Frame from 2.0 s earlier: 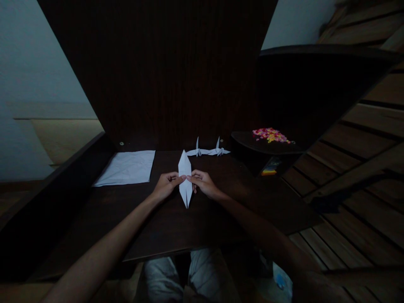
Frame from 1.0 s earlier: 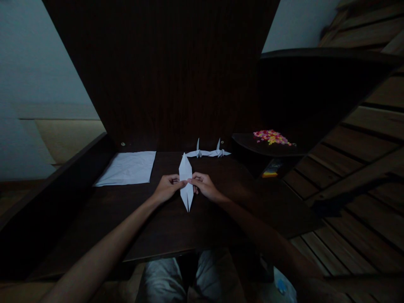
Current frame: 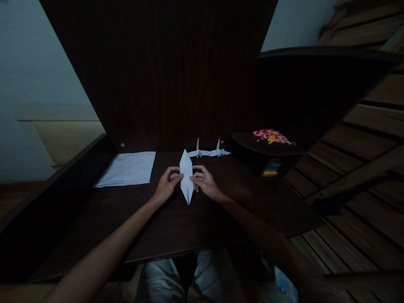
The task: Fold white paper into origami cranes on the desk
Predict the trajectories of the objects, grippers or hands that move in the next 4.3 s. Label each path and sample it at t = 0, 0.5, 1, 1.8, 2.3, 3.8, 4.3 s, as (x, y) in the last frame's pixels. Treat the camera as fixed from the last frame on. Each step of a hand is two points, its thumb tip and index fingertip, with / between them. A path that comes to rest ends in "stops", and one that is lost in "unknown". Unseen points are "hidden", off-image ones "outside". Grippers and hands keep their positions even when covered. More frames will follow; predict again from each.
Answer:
partly folded white paper crane: (186, 177) (187, 177) (186, 178) (188, 180) (187, 178) (184, 169) (188, 171)
left hand: (184, 176)/(180, 172) (183, 177)/(180, 165) (184, 177)/(184, 173) (180, 175)/(186, 177) (186, 182)/(185, 175) (184, 177)/(179, 170) (187, 180)/(180, 169)

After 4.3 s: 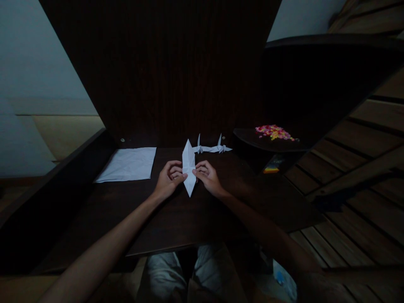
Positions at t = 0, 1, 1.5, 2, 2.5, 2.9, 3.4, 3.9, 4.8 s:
left hand: (188, 176)/(181, 165) (188, 174)/(184, 172) (188, 176)/(187, 163) (184, 174)/(185, 165) (184, 177)/(188, 172) (187, 176)/(186, 169) (185, 171)/(175, 161) (185, 173)/(174, 163) (187, 174)/(179, 161)

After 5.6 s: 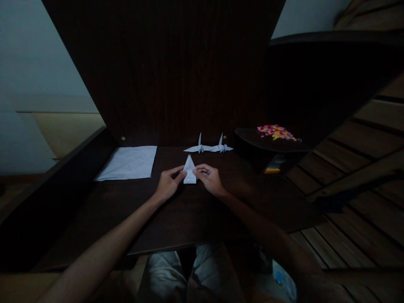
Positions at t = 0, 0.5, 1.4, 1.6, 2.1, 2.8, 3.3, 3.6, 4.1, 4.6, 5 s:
partly folded white paper crane: (189, 171) (188, 170) (190, 175) (190, 177) (191, 181) (191, 186) (190, 177) (190, 178) (188, 173) stops
left hand: (188, 172)/(189, 166) (190, 174)/(188, 165) (189, 174)/(190, 164) (189, 174)/(192, 168) (191, 176)/(194, 171) (193, 179)/(195, 174) (194, 180)/(193, 172) (195, 180)/(192, 179) (191, 175)/(189, 175) (189, 171)/(189, 172) (191, 175)/(190, 178)

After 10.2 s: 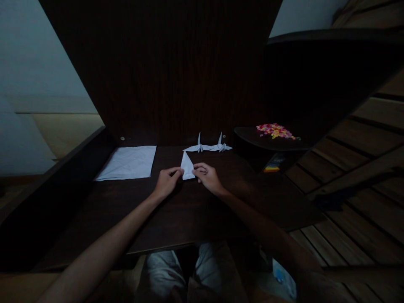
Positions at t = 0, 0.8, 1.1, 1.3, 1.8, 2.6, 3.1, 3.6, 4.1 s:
right hand: (192, 172)/(193, 169) (190, 172)/(192, 176) (190, 172)/(192, 175) (190, 172)/(192, 176) (190, 172)/(193, 178) (192, 170)/(196, 178) (193, 168)/(195, 177) (194, 168)/(195, 175) (191, 171)/(192, 172)

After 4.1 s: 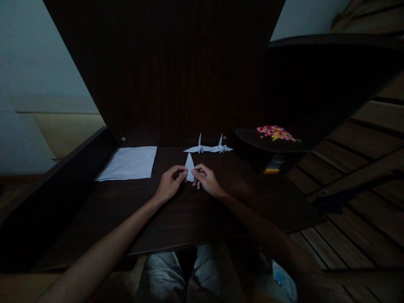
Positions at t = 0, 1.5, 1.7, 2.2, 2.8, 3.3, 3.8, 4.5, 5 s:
partly folded white paper crane: (190, 169) (188, 168) (188, 168) (188, 169) (188, 179) (187, 180) (188, 179) (189, 176) (191, 182)
left hand: (188, 173)/(187, 172) (185, 172)/(187, 170) (186, 172)/(187, 172) (188, 174)/(188, 172) (188, 181)/(187, 183) (187, 181)/(184, 182) (186, 177)/(185, 173) (190, 180)/(186, 181) (194, 184)/(191, 185)
right hand: (192, 172)/(193, 173) (191, 173)/(191, 173) (191, 174)/(190, 174) (193, 174)/(192, 173) (194, 178)/(192, 180) (192, 180)/(191, 181) (194, 178)/(193, 181) (191, 177)/(192, 175) (191, 177)/(193, 177)

